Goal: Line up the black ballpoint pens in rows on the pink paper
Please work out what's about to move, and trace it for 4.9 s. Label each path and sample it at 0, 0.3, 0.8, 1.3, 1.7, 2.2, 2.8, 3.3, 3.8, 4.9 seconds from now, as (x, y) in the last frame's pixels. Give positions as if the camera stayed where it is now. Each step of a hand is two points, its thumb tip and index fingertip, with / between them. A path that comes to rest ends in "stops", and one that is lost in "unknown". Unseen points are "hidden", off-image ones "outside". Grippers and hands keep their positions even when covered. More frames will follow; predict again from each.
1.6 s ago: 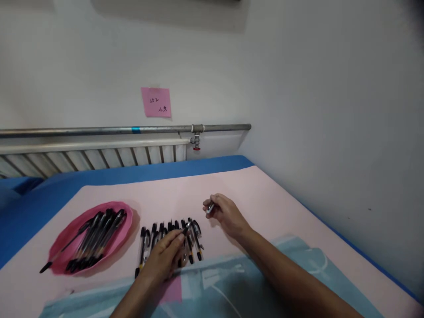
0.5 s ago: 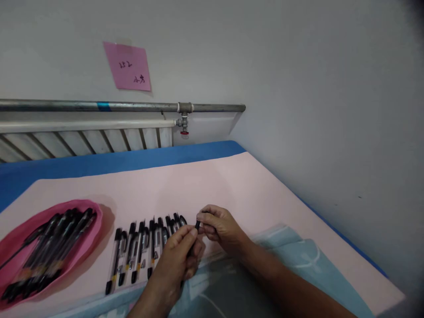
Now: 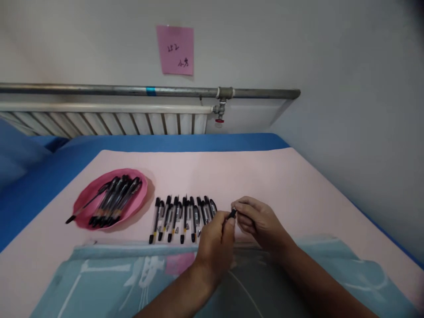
black ballpoint pen: (227, 224) (227, 223) (226, 241) (229, 236) (226, 234) (225, 240) (223, 238) (219, 237) (223, 231) (224, 221)
black pen cap: hidden hidden (249, 205) (250, 204) (250, 203) (251, 202) (270, 199) (284, 197) hidden hidden
thin pen ink refill: hidden hidden hidden hidden hidden (242, 208) (239, 209) (262, 194) hidden (229, 217)
left hand: (234, 218)/(238, 226) (232, 217)/(232, 228) (236, 215)/(240, 224) (242, 216)/(240, 227) (237, 214)/(238, 224) (236, 217)/(241, 227) (233, 215)/(240, 225) (236, 219)/(237, 224) (234, 215)/(236, 215) (201, 197)/(200, 192)
right hand: (235, 203)/(237, 208) (231, 203)/(230, 208) (240, 204)/(237, 207) (240, 202)/(240, 207) (238, 205)/(237, 206) (246, 201)/(242, 201) (243, 203)/(240, 202) (275, 181)/(276, 185) (234, 203)/(234, 205) (222, 196)/(225, 198)

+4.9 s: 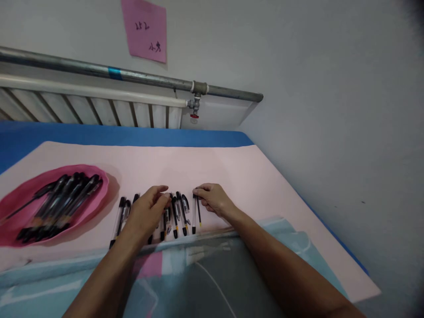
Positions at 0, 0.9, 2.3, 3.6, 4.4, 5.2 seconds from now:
black pen cap: hidden (206, 211) (197, 203) stops
left hand: (170, 192)/(170, 187) (170, 196)/(169, 191) (170, 198)/(170, 192) (141, 187)/(147, 183) (147, 190)/(151, 194) (165, 189)/(170, 189)
right hand: (193, 190)/(195, 192) (203, 214)/(201, 217) (203, 205)/(195, 197) (204, 197)/(199, 197) stops

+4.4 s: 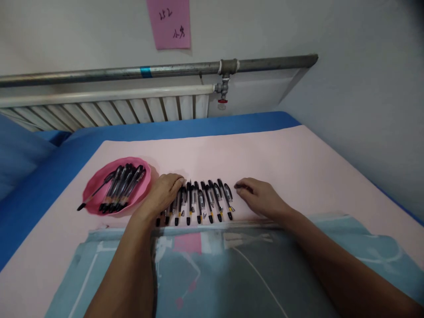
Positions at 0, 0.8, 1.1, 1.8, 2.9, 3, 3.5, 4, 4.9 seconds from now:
black ballpoint pen: (96, 191) (96, 191) (96, 191) (96, 191) (96, 191) (96, 191) (93, 191) (160, 172) (224, 212)
black pen cap: (109, 177) (109, 177) (109, 177) (109, 177) hidden hidden hidden (163, 153) (258, 174)
left hand: (183, 178)/(187, 183) (200, 177)/(204, 178) (204, 175)/(208, 183) unknown
right hand: (239, 188)/(233, 188) (239, 188)/(233, 188) (240, 189)/(234, 188) (239, 189)/(233, 188) (238, 187)/(233, 188) (238, 187)/(233, 188) (240, 188)/(234, 188) (241, 184)/(234, 186) (251, 179)/(250, 176)

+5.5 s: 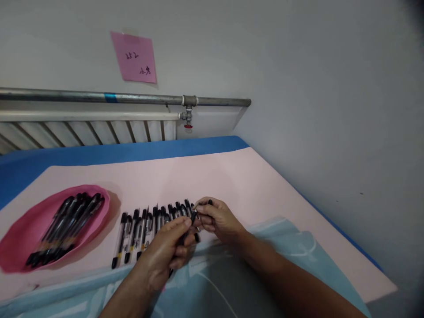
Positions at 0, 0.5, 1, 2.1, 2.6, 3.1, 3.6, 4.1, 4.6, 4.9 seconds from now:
black ballpoint pen: (182, 240) (183, 240) (182, 240) (182, 239) (180, 242) (180, 242) (179, 248) (184, 244) (182, 245) (196, 225)
black pen cap: (209, 203) (210, 205) (209, 205) (209, 205) (211, 205) (214, 202) (228, 185) (222, 188) (215, 191) (212, 193)
thin pen ink refill: hidden hidden hidden hidden hidden (196, 209) (206, 203) (205, 208) (204, 214) (203, 218)
left hand: (193, 218)/(195, 224) (196, 217)/(194, 226) (194, 216)/(193, 223) (193, 216)/(193, 224) (190, 218)/(193, 228) (190, 218)/(196, 226) (194, 224)/(198, 232) (193, 220)/(195, 230) (193, 219)/(194, 236) (191, 217)/(195, 220)
right hand: (197, 208)/(200, 208) (194, 208)/(199, 209) (193, 208)/(197, 208) (193, 207)/(195, 208) (195, 209)/(193, 209) (201, 205)/(201, 205) (219, 185)/(222, 188) (192, 208)/(195, 211) (189, 213)/(195, 214) (204, 198)/(208, 199)

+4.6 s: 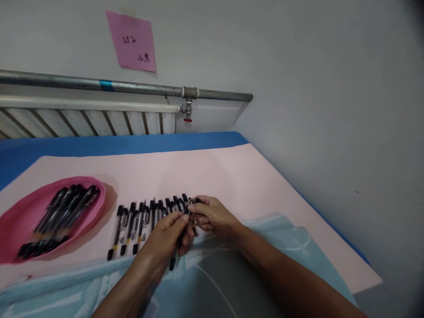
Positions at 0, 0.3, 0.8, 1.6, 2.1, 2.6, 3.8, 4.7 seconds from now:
black ballpoint pen: (180, 238) (194, 219) (202, 212) (199, 212) stops
black ballpoint pen: hidden hidden hidden hidden hidden hidden (76, 201) (160, 203)
black pen cap: (215, 186) (211, 188) (210, 185) (206, 186) (205, 189) (212, 213) (201, 204) hidden
left hand: (191, 212)/(192, 229) (190, 211)/(193, 213) (184, 209)/(186, 211) (187, 211)/(189, 215) (187, 214)/(190, 218) (185, 216)/(188, 221) (89, 191)/(91, 188) (165, 201)/(168, 206)
right hand: (188, 207)/(193, 208) (202, 193)/(207, 193) (202, 191)/(207, 190) (197, 188)/(199, 193) (199, 192)/(201, 197) (208, 217)/(214, 222) (205, 197)/(203, 200) (197, 199)/(193, 200)

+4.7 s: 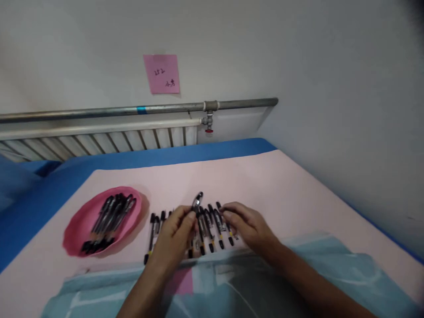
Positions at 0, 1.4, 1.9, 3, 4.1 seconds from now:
black ballpoint pen: (191, 215) (211, 245) (211, 247) (209, 258) (204, 256)
black pen cap: (197, 201) (231, 217) (232, 216) (241, 205) (235, 209)
left hand: (195, 213)/(198, 217) (223, 228)/(219, 243) (223, 228)/(219, 244) (220, 228)/(229, 238) (219, 230)/(220, 232)
right hand: (226, 212)/(221, 213) (220, 222)/(219, 221) (219, 219)/(222, 220) (231, 209)/(229, 207) (220, 211)/(226, 213)

